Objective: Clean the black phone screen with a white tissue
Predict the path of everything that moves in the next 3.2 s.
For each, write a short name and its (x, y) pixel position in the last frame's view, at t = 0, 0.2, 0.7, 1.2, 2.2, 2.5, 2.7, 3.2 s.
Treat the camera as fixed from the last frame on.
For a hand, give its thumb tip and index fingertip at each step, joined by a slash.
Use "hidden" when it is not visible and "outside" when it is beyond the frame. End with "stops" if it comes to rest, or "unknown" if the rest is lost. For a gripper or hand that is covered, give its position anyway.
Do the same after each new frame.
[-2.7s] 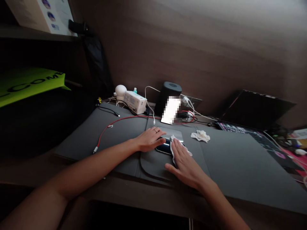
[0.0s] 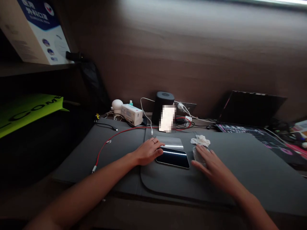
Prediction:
white tissue: (198, 155) (209, 157) stops
clear screen protector: (169, 142) (169, 142) (170, 142) (170, 151) (169, 156) stops
left hand: (163, 149)/(166, 146) (164, 150)/(165, 147) (164, 151)/(164, 147) (165, 153)/(156, 148) (164, 163)/(164, 148) stops
right hand: (192, 158)/(192, 144) (180, 143)/(177, 132) (174, 145)/(174, 140) (185, 157)/(180, 156) (180, 167)/(174, 157) (181, 165)/(174, 153) stops

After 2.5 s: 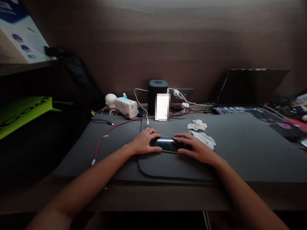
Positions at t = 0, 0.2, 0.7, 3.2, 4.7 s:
white tissue: (204, 139) (204, 139) (204, 139) (204, 139) (170, 144)

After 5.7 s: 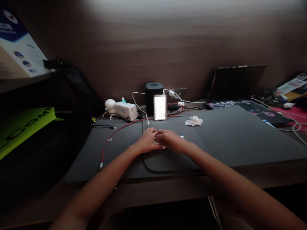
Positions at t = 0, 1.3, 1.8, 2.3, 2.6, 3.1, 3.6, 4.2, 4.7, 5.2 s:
white tissue: (161, 144) (163, 143) (180, 143) (164, 141) (173, 137) (173, 139) (168, 141) (170, 141) (177, 142) (161, 142)
right hand: (160, 141)/(158, 145) (166, 142)/(166, 146) (181, 141)/(180, 145) (167, 143)/(165, 145) (174, 138)/(171, 140) (176, 140)/(174, 142) (173, 141)/(168, 143) (174, 143)/(169, 144) (178, 141)/(176, 145) (162, 142)/(162, 146)

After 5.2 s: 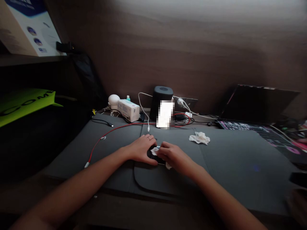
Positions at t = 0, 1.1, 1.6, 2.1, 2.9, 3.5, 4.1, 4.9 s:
white tissue: (157, 153) (156, 152) (162, 156) (162, 155) (165, 155) (161, 156) (168, 155) (174, 155)
right hand: (159, 154)/(158, 158) (158, 154)/(154, 155) (167, 158)/(164, 160) (168, 157)/(166, 160) (166, 158)/(163, 158) (165, 159)/(163, 158) (170, 157)/(167, 159) (173, 156)/(174, 160)

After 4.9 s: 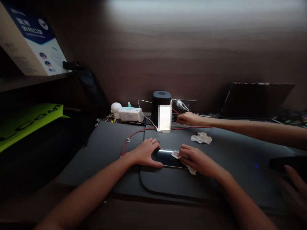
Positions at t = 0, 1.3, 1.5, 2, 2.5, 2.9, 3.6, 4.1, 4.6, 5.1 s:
white tissue: (177, 156) (169, 157) (171, 157) (170, 156) (171, 156) (171, 157) (171, 156) (170, 157) (168, 156) (177, 154)
right hand: (177, 157)/(178, 161) (173, 159)/(171, 161) (173, 159)/(171, 161) (173, 159)/(171, 161) (173, 159)/(171, 160) (173, 159)/(171, 160) (173, 159)/(171, 160) (173, 159)/(170, 160) (173, 158)/(172, 161) (176, 157)/(176, 160)

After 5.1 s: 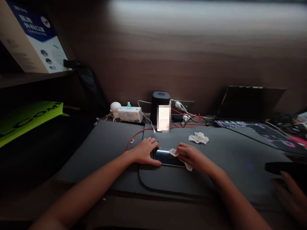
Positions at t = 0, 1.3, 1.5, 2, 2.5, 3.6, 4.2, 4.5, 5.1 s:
white tissue: (175, 153) (157, 156) (163, 154) (164, 156) (171, 152) (174, 158) (171, 152) (167, 156) (170, 150)
right hand: (174, 155)/(174, 159) (163, 168)/(158, 163) (167, 160)/(162, 160) (170, 157)/(167, 160) (174, 155)/(173, 159) (175, 158)/(176, 163) (174, 156)/(168, 156) (171, 157)/(169, 160) (173, 153)/(171, 156)

